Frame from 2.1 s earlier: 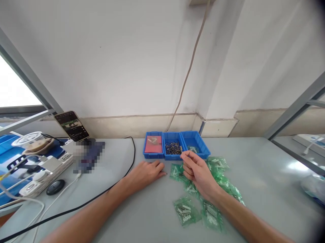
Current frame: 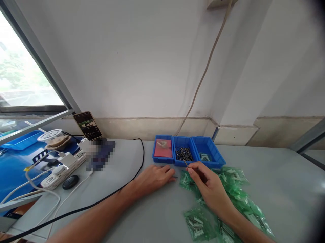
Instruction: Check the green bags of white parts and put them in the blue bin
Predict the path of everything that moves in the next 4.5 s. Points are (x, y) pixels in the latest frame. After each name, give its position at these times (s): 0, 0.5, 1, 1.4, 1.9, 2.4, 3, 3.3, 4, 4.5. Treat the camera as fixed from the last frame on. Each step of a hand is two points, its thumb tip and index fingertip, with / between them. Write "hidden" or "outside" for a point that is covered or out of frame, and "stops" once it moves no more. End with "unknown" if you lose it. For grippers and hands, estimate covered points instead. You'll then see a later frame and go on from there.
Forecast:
small metal screw: (186, 164) (185, 166) (186, 165) (184, 166) (185, 166) (184, 167) (181, 170) (180, 171) (182, 166) (182, 165)

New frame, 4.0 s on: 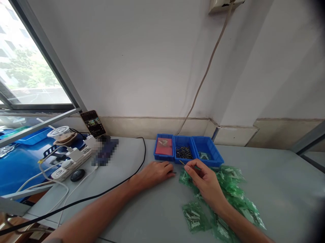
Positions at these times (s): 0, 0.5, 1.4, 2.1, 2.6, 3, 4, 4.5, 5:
small metal screw: (182, 163) (182, 163) (184, 161) (179, 176) (178, 177) (178, 177) (183, 164) (183, 162) (190, 159)
left hand: (175, 175)/(170, 172) (175, 175)/(171, 173) (175, 175)/(170, 174) (176, 176)/(175, 176) (176, 178)/(173, 176) (176, 178)/(174, 177) (174, 175)/(168, 173) (175, 175)/(168, 174) (176, 178)/(172, 173)
right hand: (186, 165)/(188, 171) (185, 166)/(186, 171) (186, 162)/(184, 162) (181, 178)/(180, 179) (179, 179)/(179, 180) (180, 178)/(180, 183) (186, 167)/(186, 171) (188, 165)/(184, 166) (192, 161)/(190, 162)

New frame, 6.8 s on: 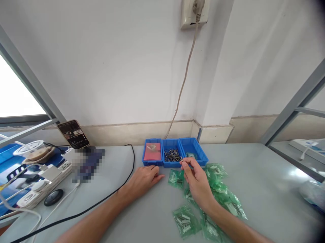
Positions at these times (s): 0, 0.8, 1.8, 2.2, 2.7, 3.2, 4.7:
small metal screw: (181, 161) (179, 161) (178, 162) (178, 161) (176, 162) (174, 164) (174, 164)
right hand: (183, 161)/(180, 163) (180, 163)/(179, 164) (180, 163)/(178, 164) (180, 164)/(178, 166) (178, 166)/(177, 167) stops

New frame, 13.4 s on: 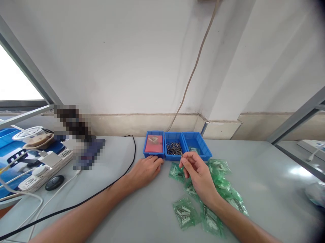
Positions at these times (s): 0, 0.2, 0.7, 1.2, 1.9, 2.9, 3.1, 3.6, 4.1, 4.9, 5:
left hand: (159, 165)/(161, 165) (160, 165)/(161, 165) (161, 166)/(161, 165) (162, 166)/(160, 167) (160, 168)/(160, 169) (165, 170)/(160, 171) stops

